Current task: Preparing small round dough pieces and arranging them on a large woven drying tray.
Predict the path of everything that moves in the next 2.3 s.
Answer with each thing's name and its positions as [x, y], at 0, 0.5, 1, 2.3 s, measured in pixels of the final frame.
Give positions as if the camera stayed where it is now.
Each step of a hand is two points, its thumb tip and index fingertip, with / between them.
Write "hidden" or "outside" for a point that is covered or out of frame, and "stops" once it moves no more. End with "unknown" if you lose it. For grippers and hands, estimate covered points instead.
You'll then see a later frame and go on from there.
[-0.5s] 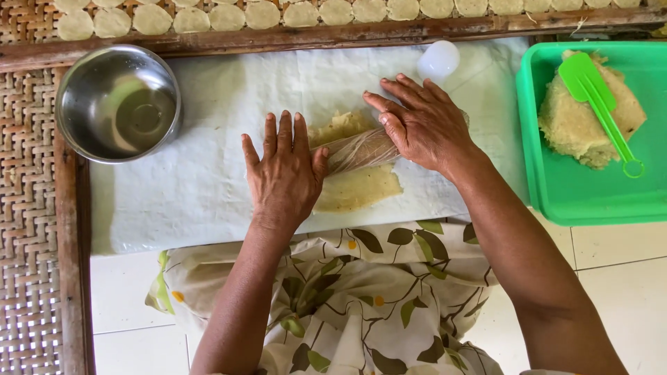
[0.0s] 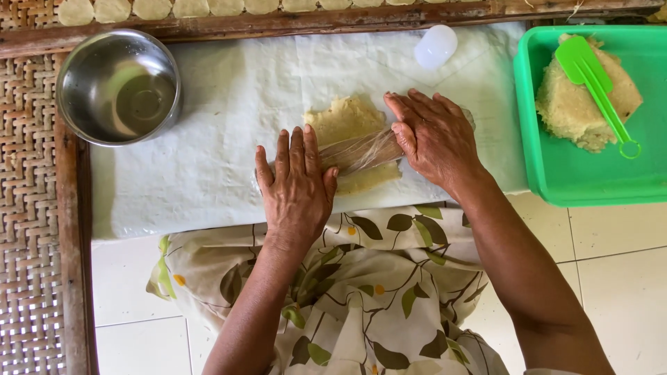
plastic-wrapped wooden rolling pin: [364, 151] [371, 174] [370, 158] [360, 162]
left hand: [332, 168]/[306, 127] [341, 210]/[320, 166] [329, 181]/[327, 124] [320, 127]/[309, 78]
right hand: [396, 124]/[390, 95] [404, 178]/[416, 133] [407, 184]/[399, 131] [382, 127]/[374, 95]

